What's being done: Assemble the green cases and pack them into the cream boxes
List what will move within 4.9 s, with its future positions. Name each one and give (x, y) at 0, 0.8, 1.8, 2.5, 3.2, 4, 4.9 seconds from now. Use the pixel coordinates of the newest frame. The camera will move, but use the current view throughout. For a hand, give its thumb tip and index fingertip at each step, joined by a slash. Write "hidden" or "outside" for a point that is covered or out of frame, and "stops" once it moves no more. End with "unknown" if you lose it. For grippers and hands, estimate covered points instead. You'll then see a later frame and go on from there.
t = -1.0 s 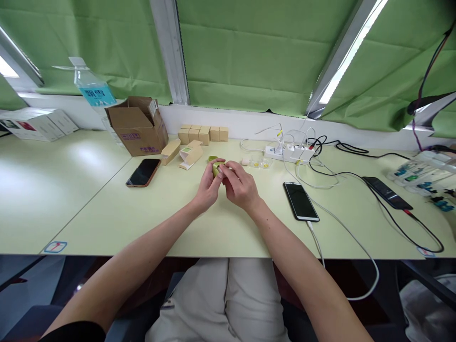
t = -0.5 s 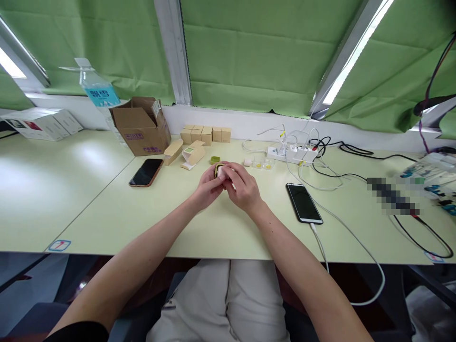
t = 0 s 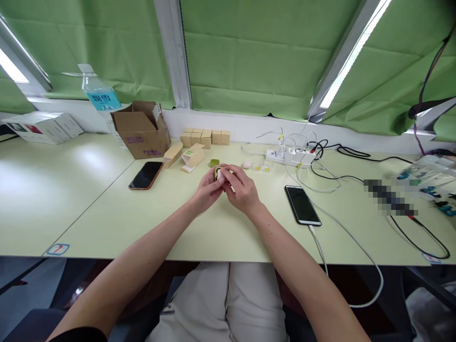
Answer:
green case: (217, 174) (214, 168) (218, 168) (227, 173) (233, 174) (232, 177) hidden
cream box: (193, 157) (193, 157) (193, 157) (193, 157) (193, 157) (204, 146) (226, 171)
pale pink insert: (221, 177) (221, 167) (224, 169) hidden hidden hidden hidden
clear plastic cover: (266, 167) hidden (232, 179) (233, 180) (232, 180) hidden hidden
left hand: (225, 179)/(228, 169) (217, 171)/(218, 160) (222, 175)/(220, 159) (228, 185)/(230, 165) (214, 175)/(209, 157) (207, 159)/(199, 146) (219, 179)/(226, 166)
right hand: (223, 182)/(217, 165) (271, 177)/(268, 173) (231, 175)/(234, 167) (233, 173)/(233, 166) (227, 178)/(229, 171) (230, 179)/(225, 160) (228, 177)/(228, 166)

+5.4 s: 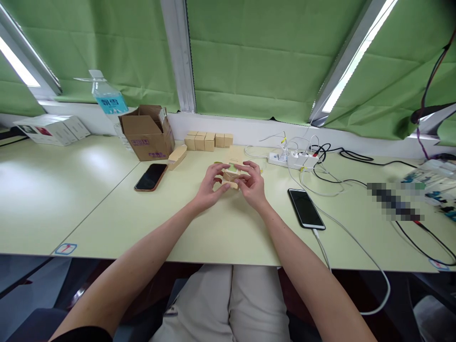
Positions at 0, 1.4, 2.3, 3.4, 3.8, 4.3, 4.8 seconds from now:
green case: hidden hidden (238, 180) (234, 179) (231, 174) (227, 181) (226, 183)
cream box: (232, 172) (230, 168) (215, 169) (223, 196) (224, 191) stops
left hand: (230, 183)/(229, 168) (225, 178)/(220, 164) (216, 180)/(209, 159) (226, 184)/(228, 181) (218, 181)/(225, 167) stops
right hand: (233, 178)/(234, 167) (230, 179)/(227, 171) (236, 182)/(238, 158) (227, 189)/(233, 170) (229, 183)/(231, 167) (229, 189)/(223, 174) (227, 191)/(223, 180)

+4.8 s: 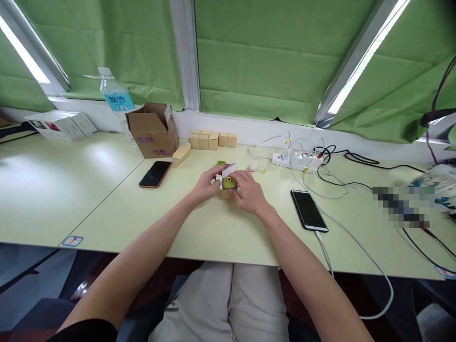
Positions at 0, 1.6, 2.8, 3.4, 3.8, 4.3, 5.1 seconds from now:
cream box: (227, 190) (231, 187) (229, 191) (231, 188) (226, 145) (225, 139) (223, 142)
left hand: (220, 183)/(229, 167) (235, 183)/(227, 172) (230, 189)/(225, 189) (228, 195)/(230, 179) (231, 154)/(222, 143) (236, 151)/(230, 143) (228, 161)/(225, 152)
right hand: (230, 189)/(227, 179) (231, 182)/(236, 174) (231, 188)/(234, 189) (247, 169)/(245, 178) (250, 168)/(246, 175) (250, 166)/(246, 173) (246, 177)/(243, 181)

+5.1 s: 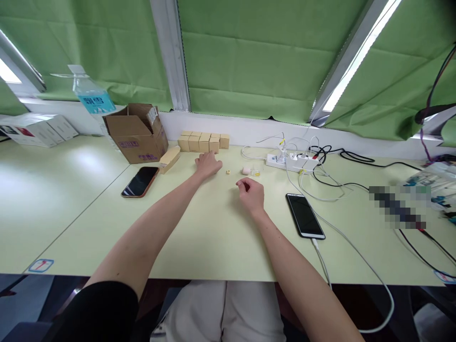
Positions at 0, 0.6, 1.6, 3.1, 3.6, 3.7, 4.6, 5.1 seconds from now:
green case: hidden (208, 176) (217, 183) (226, 190) (225, 193) (226, 193) (224, 186) (223, 187)
small gold piece: (228, 172) (228, 172) (238, 177) (231, 187) hidden hidden hidden hidden
left hand: (220, 165)/(217, 155) (215, 181)/(209, 169) (224, 191)/(224, 176) (224, 192)/(233, 182) (225, 194)/(233, 188) (225, 195)/(233, 189) (218, 181)/(226, 183) (222, 185)/(224, 186)
right hand: (239, 183)/(235, 188) (236, 189)/(232, 186) (240, 175)/(245, 176) (232, 184)/(228, 187) (233, 188)/(230, 194) (233, 189)/(230, 195) (225, 192)/(227, 183) (227, 191)/(225, 188)

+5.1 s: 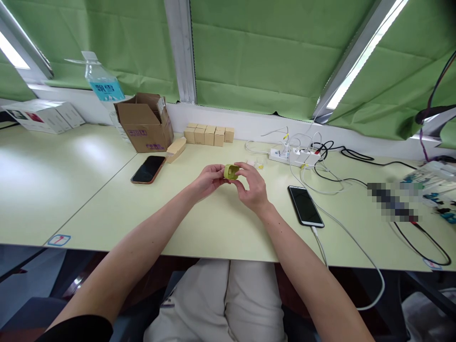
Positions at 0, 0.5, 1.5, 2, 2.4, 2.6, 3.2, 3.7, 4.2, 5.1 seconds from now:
green case: (232, 172) (233, 171) (221, 161) (221, 162) (221, 161) (227, 164) (231, 168) (232, 168) (227, 164) (230, 167)
pale pink insert: (251, 163) (251, 163) (251, 163) (244, 164) (239, 164) (236, 169) (238, 171) (240, 172) (234, 165) (232, 172)
left hand: (230, 172)/(230, 173) (230, 169)/(231, 173) (218, 158)/(222, 160) (220, 161)/(223, 160) (221, 159)/(219, 154) (228, 162)/(228, 156) (232, 166)/(234, 162) (235, 171)/(235, 164) (236, 169)/(232, 158) (237, 170)/(238, 166)
right hand: (234, 178)/(232, 174) (236, 179)/(228, 171) (253, 171)/(253, 161) (252, 163)/(247, 159) (237, 163)/(239, 159) (234, 168)/(233, 167) (234, 169)/(233, 171) (236, 166)/(234, 170) (234, 166)/(233, 166) (236, 175)/(228, 164)

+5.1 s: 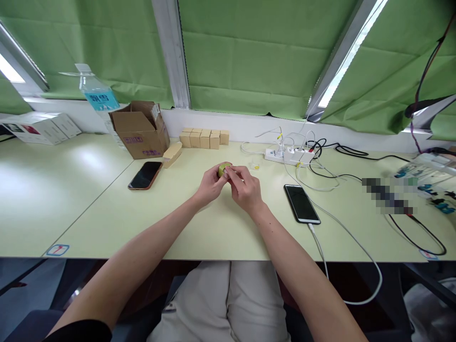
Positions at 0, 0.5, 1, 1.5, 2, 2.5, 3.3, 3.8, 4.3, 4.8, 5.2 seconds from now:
green case: (224, 169) (225, 170) (224, 171) (219, 168) (219, 167) (218, 166) (223, 172) (225, 173) (229, 174) (231, 173) (241, 173)
clear plastic cover: (255, 165) (255, 165) (255, 165) (255, 165) (253, 171) (245, 177) (238, 174) (235, 174) (236, 176) (234, 178) (243, 178)
left hand: (231, 171)/(233, 168) (234, 179)/(233, 166) (233, 177)/(234, 167) (227, 173)/(225, 163) (228, 176)/(223, 160) (227, 174)/(221, 159) (230, 181)/(225, 165) (232, 182)/(226, 168) (228, 176)/(228, 168) (229, 178)/(231, 168) (187, 149)/(175, 150)
right hand: (231, 177)/(223, 166) (230, 178)/(222, 167) (231, 177)/(221, 168) (251, 171)/(254, 155) (257, 174)/(254, 173) (246, 172)/(253, 163) (239, 171)/(237, 172) (236, 173)/(235, 172) (234, 174)/(231, 173) (235, 175)/(230, 172) (238, 178)/(243, 169)

